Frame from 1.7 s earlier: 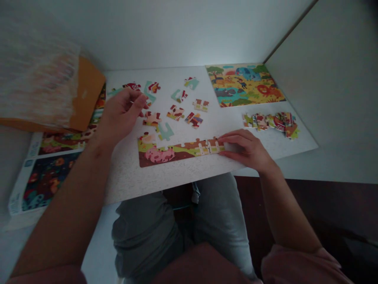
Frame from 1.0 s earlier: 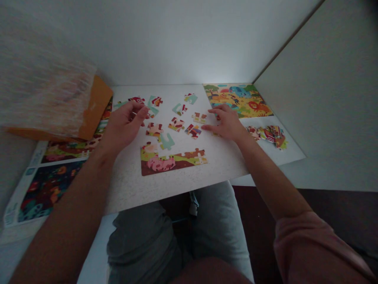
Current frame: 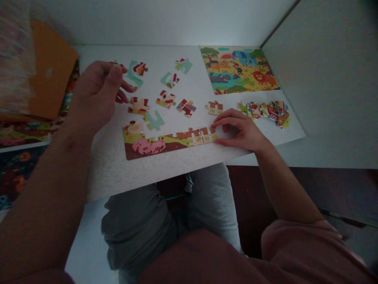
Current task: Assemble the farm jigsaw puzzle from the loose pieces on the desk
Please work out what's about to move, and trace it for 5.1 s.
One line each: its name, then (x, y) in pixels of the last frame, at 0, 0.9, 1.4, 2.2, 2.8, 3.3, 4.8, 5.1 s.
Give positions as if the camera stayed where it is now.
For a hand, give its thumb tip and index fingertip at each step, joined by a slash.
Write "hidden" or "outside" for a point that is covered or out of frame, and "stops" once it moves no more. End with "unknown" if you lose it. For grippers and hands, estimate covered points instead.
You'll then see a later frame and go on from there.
brown fence corner puzzle piece: (214, 108) (214, 108) (214, 108) (217, 111) (225, 131) (224, 131) (214, 132) (206, 135)
brown fence edge puzzle piece: (207, 135) (207, 135) (207, 137) (211, 134) (211, 134) (211, 134) (200, 134) (197, 137)
joined puzzle strip with pink pig: (162, 144) (162, 144) (162, 144) (162, 144) (162, 144) (162, 144) (162, 147) (151, 150)
left hand: (120, 61)/(122, 79) (119, 63)/(125, 77) (121, 60)/(123, 78) (127, 62)/(124, 81) (127, 62)/(124, 82) (128, 63)/(122, 83) (117, 59)/(118, 79) (121, 67)/(119, 78)
right hand: (212, 140)/(210, 131) (211, 141)/(209, 131) (212, 140)/(207, 132) (220, 118)/(221, 110) (227, 138)/(229, 127) (226, 138)/(229, 127) (188, 178)/(180, 146) (178, 185)/(166, 149)

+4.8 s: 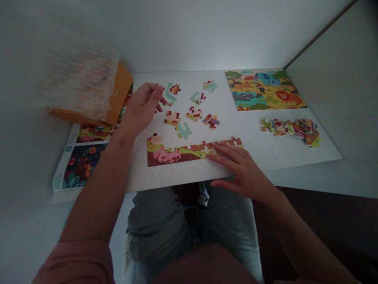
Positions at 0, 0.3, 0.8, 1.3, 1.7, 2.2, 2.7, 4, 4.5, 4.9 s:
brown fence corner puzzle piece: (236, 144) (228, 146) stops
brown fence edge puzzle piece: (223, 145) (220, 147) (215, 150) stops
joined puzzle strip with pink pig: (188, 153) (178, 155) stops
pink and brown cow puzzle piece: (172, 118) (172, 118) (172, 118) (172, 118) (168, 113) (165, 111) (165, 111) (157, 124) (158, 111) (161, 108)
red and purple puzzle piece: (211, 121) (211, 121) (211, 121) (212, 121) (213, 114) (212, 112) stops
left hand: (167, 84)/(161, 97) (167, 89)/(162, 96) (171, 108)/(166, 104) (178, 133)/(173, 111) (175, 122)/(169, 107) (169, 115)/(162, 102) (166, 114)/(154, 104) (154, 110)/(155, 113) (149, 106)/(151, 100) (154, 105)/(158, 95)
right hand: (209, 185)/(206, 153) (199, 190)/(194, 155) (215, 139)/(213, 130) (211, 131)/(213, 119) (215, 120)/(211, 114) (214, 118)/(211, 113) (215, 117)/(215, 112) stops

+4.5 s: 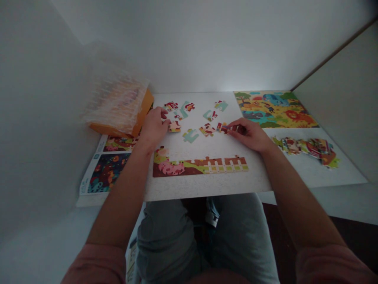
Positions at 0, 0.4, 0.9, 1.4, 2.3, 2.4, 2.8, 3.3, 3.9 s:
pink and brown cow puzzle piece: (174, 125) (178, 124) (182, 108) (199, 120) (229, 131) (235, 137) (235, 149) stops
left hand: (167, 121)/(169, 115) (172, 120)/(176, 111) (179, 116)/(171, 108) (192, 126)/(187, 120) (196, 109)/(186, 113) (195, 107)/(183, 110) (194, 108)/(180, 112) (187, 123)/(185, 120) (190, 125)/(186, 121)
right hand: (225, 132)/(227, 129) (225, 132)/(227, 130) (225, 132)/(227, 129) (225, 133)/(225, 126) (230, 142)/(229, 125) (237, 148)/(236, 132) (238, 158)/(237, 143) (239, 155)/(236, 144) (240, 152)/(236, 143)

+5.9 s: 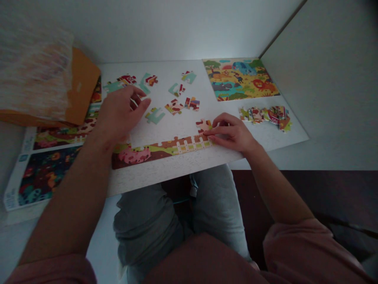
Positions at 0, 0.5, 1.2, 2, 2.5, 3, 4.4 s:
cow-spotted puzzle piece: (174, 107) (174, 107) (176, 112) (176, 119) (170, 106) (172, 114) (218, 113)
left hand: (147, 103)/(145, 100) (151, 103)/(146, 100) (149, 105)/(145, 101) (174, 120)/(171, 115) (171, 119)/(166, 100) (165, 114)/(164, 109) (160, 113)/(155, 102)
right hand: (208, 139)/(203, 135) (201, 127)/(198, 121) (179, 118)/(182, 106) (170, 113)/(170, 105) (171, 109)/(178, 108) (171, 113)/(171, 102) (220, 123)/(221, 109)

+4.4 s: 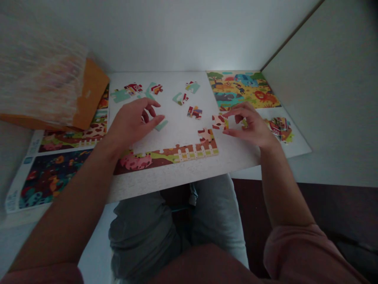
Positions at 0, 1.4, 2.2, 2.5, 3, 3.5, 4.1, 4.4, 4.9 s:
cow-spotted puzzle piece: (220, 122) (202, 123) (203, 124) stops
red and purple puzzle piece: (195, 113) (195, 113) (195, 113) (195, 109) (196, 106) (196, 106) (196, 106) (196, 106) (199, 104)
left hand: (163, 120)/(159, 110) (165, 116)/(156, 111) (166, 117)/(157, 111) (158, 116)/(156, 112) (158, 117)/(155, 112) (157, 117)/(156, 112) (157, 116)/(156, 111) (159, 120)/(156, 116) (159, 128)/(153, 119)
right hand: (222, 133)/(224, 119) (205, 131)/(204, 117) (205, 120)/(203, 111) (200, 114)/(195, 111) (204, 120)/(204, 114) (203, 126)/(200, 120) (202, 123)/(199, 118) (198, 114)/(201, 103) (200, 112)/(204, 103)

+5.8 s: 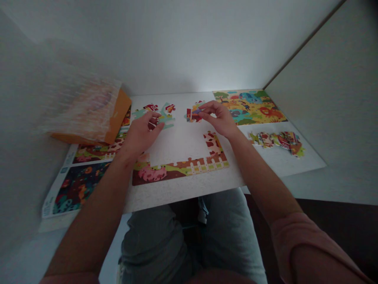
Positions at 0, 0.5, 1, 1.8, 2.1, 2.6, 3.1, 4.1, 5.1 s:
red and purple puzzle piece: (194, 115) (187, 126) (187, 124) (175, 130) (141, 139) (143, 149) stops
mint green puzzle piece: (165, 121) (153, 106) (159, 111) (154, 126) (154, 126) (154, 126) (154, 126) (156, 132) (162, 122)
left hand: (163, 126)/(161, 121) (155, 110)/(147, 111) (153, 109)/(149, 116) (146, 95)/(143, 106) (127, 119)/(124, 121) (145, 169)/(144, 152) (146, 168)/(145, 151) (144, 170)/(144, 163) unknown
right hand: (196, 115)/(199, 111) (189, 126)/(195, 121) (189, 125)/(196, 121) (176, 131)/(186, 126) (136, 143)/(152, 133) (145, 147)/(151, 144) (147, 149)/(150, 143) (160, 133)/(163, 129) (166, 134)/(173, 128)

